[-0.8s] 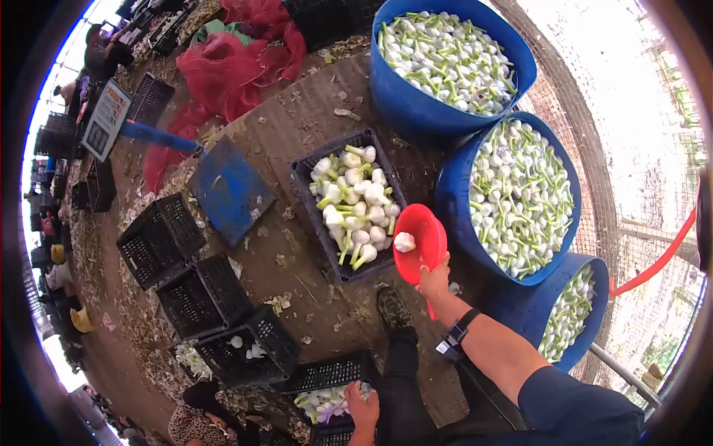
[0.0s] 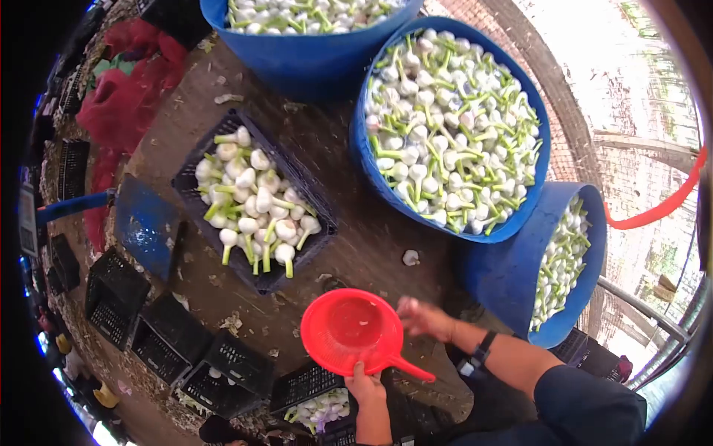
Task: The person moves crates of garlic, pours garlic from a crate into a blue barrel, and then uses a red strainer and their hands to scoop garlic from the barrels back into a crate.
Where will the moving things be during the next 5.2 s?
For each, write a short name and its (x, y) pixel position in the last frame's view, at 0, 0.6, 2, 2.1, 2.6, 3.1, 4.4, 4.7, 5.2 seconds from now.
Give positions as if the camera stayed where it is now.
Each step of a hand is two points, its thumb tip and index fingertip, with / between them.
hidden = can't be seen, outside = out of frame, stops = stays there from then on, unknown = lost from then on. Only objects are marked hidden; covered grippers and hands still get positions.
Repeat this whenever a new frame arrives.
red plastic strainer: (352, 332) (332, 341) (570, 275) (557, 269) (554, 257) (576, 286) (248, 208) (223, 204) (280, 198)
small white garlic bulb: (410, 258) (383, 245) hidden hidden hidden hidden hidden hidden hidden
scoopful of garlic bulbs: hidden hidden hidden hidden (544, 250) (567, 276) (228, 215) (203, 209) hidden
left hand: (361, 362)/(351, 354) (345, 371)/(334, 364) (427, 422)/(403, 416) (431, 420)/(411, 415) (438, 419)/(420, 415) (449, 426)/(431, 420) outside/(338, 444) outside/(331, 440) (248, 407)/(235, 400)
right hand: (413, 301)/(399, 307) (404, 254)/(398, 247) (564, 292)/(580, 283) (552, 285)/(562, 275) (550, 276)/(547, 267) (573, 309)/(569, 302) (243, 226)/(267, 176) (224, 225)/(236, 170) (297, 215)/(317, 157)

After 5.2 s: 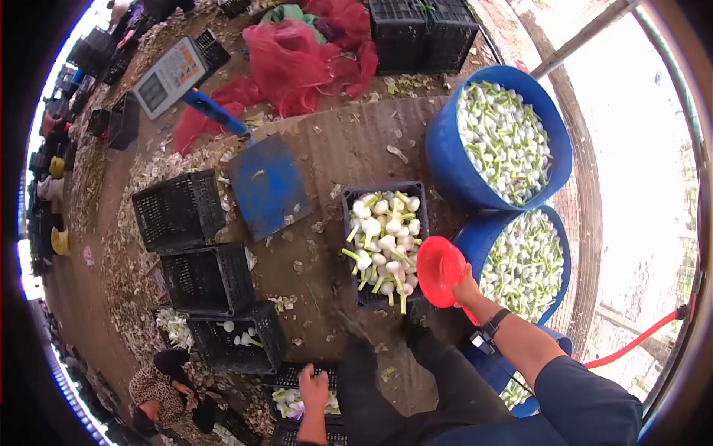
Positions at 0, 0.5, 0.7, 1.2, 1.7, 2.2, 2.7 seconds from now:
red plastic strainer: (441, 271) (440, 229) (410, 224) (457, 270) (475, 281) (527, 286) (499, 264)
large garlic bulb with green stem: hidden (370, 228) (370, 228) (370, 228) (400, 198) (387, 194) (387, 194)
left hand: (325, 376)/(312, 367) (371, 281)/(370, 265) (378, 301)/(375, 288) (412, 294)/(413, 293) (399, 213)/(403, 204) (402, 223)/(401, 210) (367, 250)/(366, 244)
right hand: (454, 287)/(472, 265) (443, 254)/(451, 247) (427, 246)/(436, 219) (463, 297)/(485, 280) (479, 307)/(490, 300) (522, 310)/(516, 310) (457, 296)/(465, 284)

